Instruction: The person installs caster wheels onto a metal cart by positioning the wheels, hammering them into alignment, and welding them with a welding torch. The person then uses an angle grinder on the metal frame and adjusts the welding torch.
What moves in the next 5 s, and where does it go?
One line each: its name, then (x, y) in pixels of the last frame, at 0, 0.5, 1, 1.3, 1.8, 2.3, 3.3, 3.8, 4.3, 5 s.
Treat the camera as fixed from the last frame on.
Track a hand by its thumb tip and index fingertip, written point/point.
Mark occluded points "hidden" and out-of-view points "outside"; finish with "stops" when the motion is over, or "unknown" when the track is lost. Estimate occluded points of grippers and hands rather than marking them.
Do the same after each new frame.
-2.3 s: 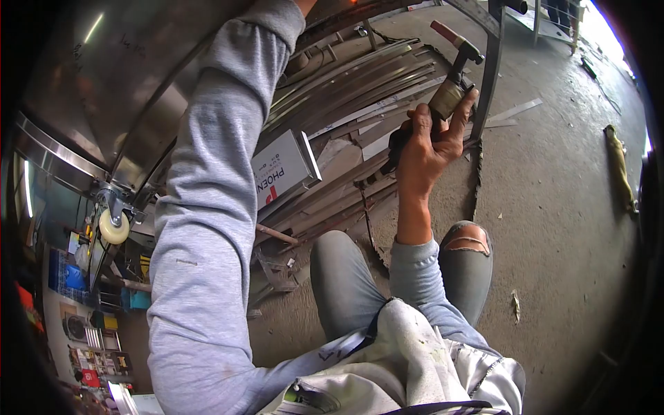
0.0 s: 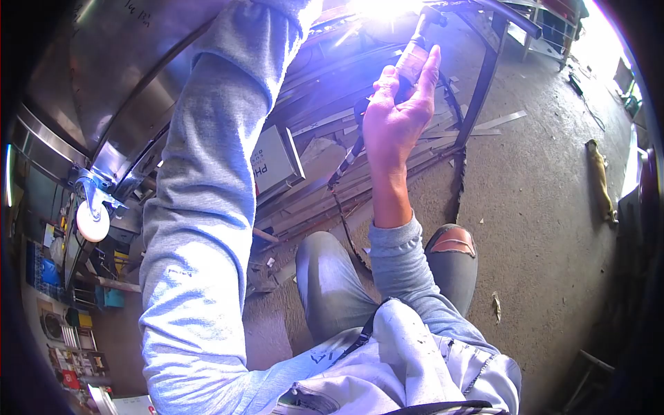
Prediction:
TIG welding torch with pink nozzle and taped handle: hidden hidden (452, 104) (479, 126) hidden hidden hidden hidden hidden hidden

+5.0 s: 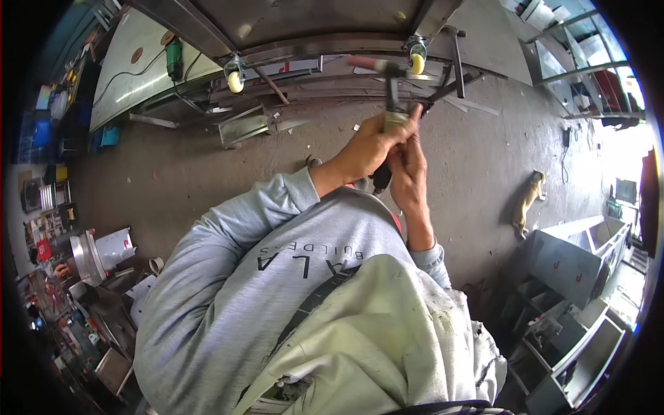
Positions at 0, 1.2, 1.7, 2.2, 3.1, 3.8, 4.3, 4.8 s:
TIG welding torch with pink nozzle and taped handle: (395, 121) (487, 121) (419, 116) (415, 120) (416, 123) (409, 119) stops
left hand: (410, 122)/(413, 128) (376, 81)/(387, 76) (417, 99)/(418, 99) (355, 66)/(354, 63) (339, 67)/(335, 59) (350, 71)/(348, 62) (322, 66)/(322, 64) (337, 74)/(331, 64)
right hand: (393, 149)/(419, 113) (464, 132)/(455, 118) (420, 135)/(400, 143) (419, 140)/(401, 149) (421, 141)/(399, 154) (418, 137)/(398, 151) (411, 134)/(393, 150) (412, 136)/(393, 153)

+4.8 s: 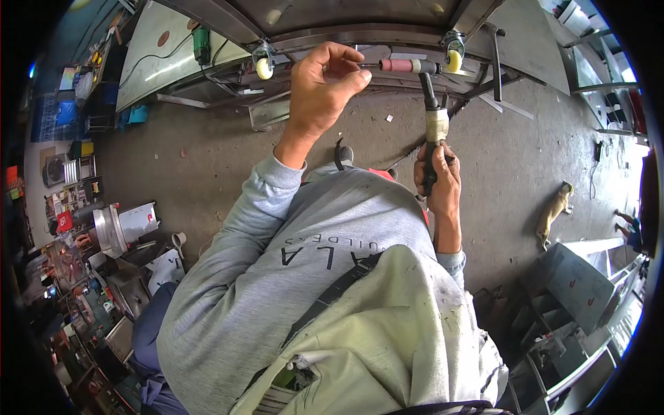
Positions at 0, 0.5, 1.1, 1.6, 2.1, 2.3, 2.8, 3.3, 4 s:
TIG welding torch with pink nozzle and taped handle: (437, 126) (436, 125) (435, 123) (434, 126) (419, 129) (422, 136) (456, 158) (474, 114) (542, 79)
left hand: (367, 74)/(361, 62) (374, 74)/(367, 64) (359, 69)/(360, 67) (355, 75)/(355, 62) (404, 79)/(388, 61) (412, 90)/(398, 75) (453, 118)/(436, 115) (460, 73)/(446, 70) (416, 30)/(410, 35)
right hand: (443, 144)/(422, 158) (443, 143)/(421, 158) (443, 143)/(421, 157) (440, 143)/(419, 157) (418, 150)/(410, 159) (421, 158)/(422, 168) (452, 180)/(446, 178) (473, 142)/(476, 139) (548, 97)/(538, 80)

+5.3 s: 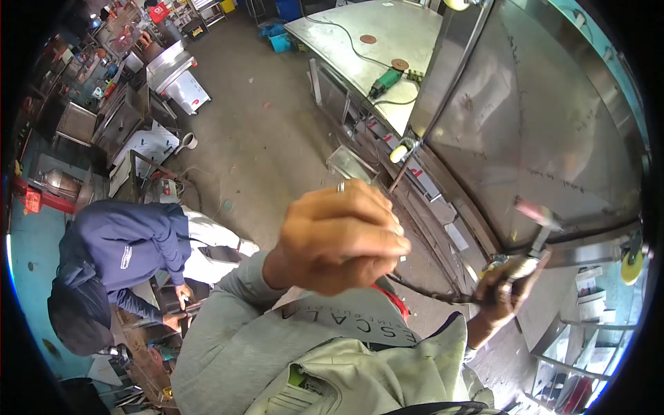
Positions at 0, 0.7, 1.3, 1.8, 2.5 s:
TIG welding torch with pink nozzle and taped handle: (522, 269) (415, 151) (423, 347) (460, 387) (503, 378)
left hand: (390, 252)/(392, 252) (342, 155)/(361, 151) (386, 227)/(390, 232) (436, 287)/(436, 292) (392, 173)/(395, 171)
right hand: (508, 284)/(543, 250) (407, 157)/(431, 145) (419, 339)/(428, 360) (460, 383)/(459, 394) (501, 376)/(505, 371)

